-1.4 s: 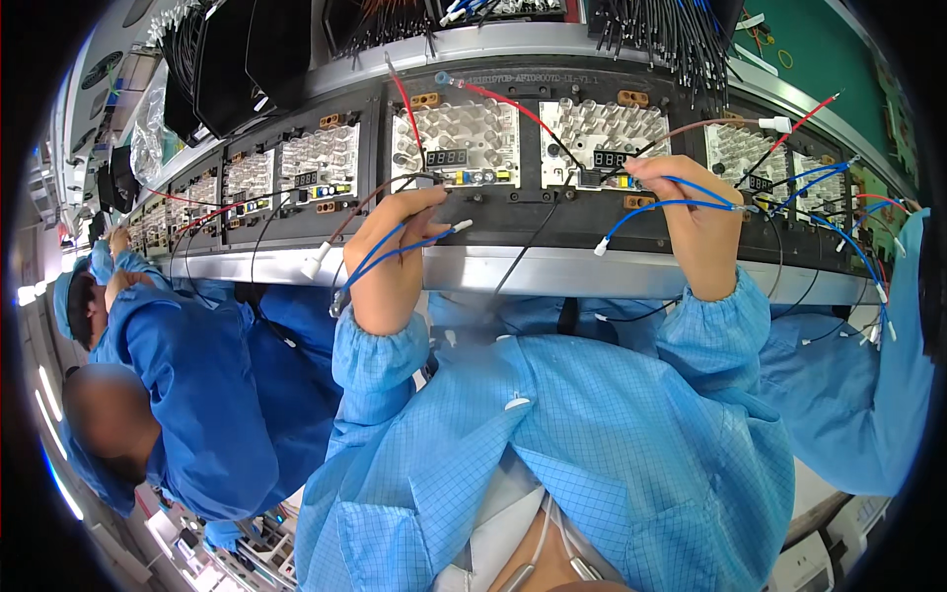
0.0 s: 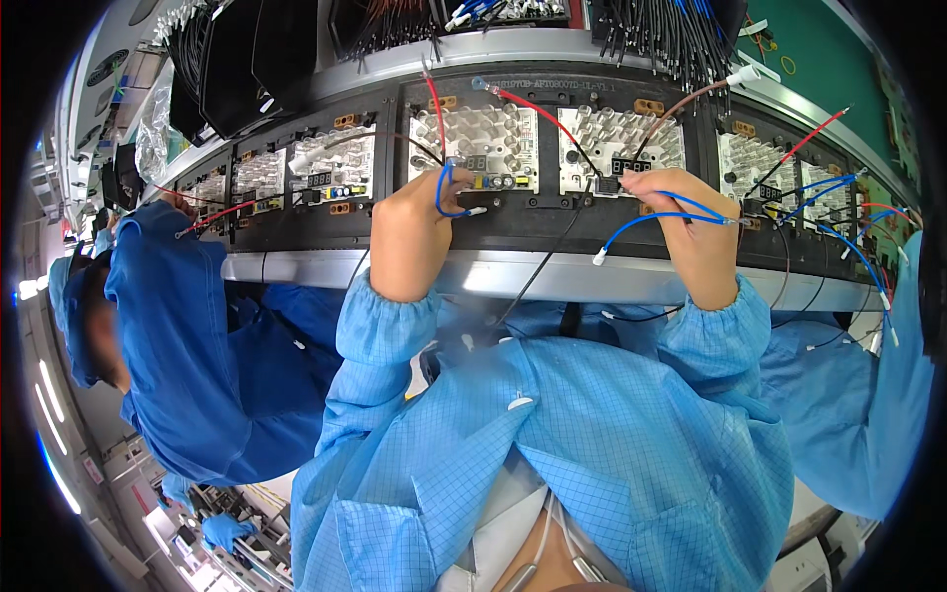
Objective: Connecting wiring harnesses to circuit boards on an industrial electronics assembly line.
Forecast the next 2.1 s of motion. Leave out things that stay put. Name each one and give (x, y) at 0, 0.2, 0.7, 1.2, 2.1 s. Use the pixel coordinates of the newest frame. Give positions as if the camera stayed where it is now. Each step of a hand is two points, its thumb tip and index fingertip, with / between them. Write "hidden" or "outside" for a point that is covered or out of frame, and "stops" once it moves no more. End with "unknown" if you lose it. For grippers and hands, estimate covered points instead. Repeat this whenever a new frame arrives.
blue two-lead wire harness: (441, 189) (436, 196) (395, 158) (400, 182) (413, 179)
brown wire with white connector: (681, 104) (663, 99) (655, 98) stops
blue two-lead wire harness: (684, 215) (663, 211) (670, 218) (614, 192) (603, 187)
left hand: (446, 195)/(463, 171) (443, 209)/(462, 176) (436, 226)/(430, 186) (443, 217)/(450, 206) (418, 244)/(413, 220)
right hand: (646, 190)/(636, 184) (634, 193)/(622, 180) (638, 188)/(632, 162) (607, 224)/(620, 143) (773, 201)/(753, 139)

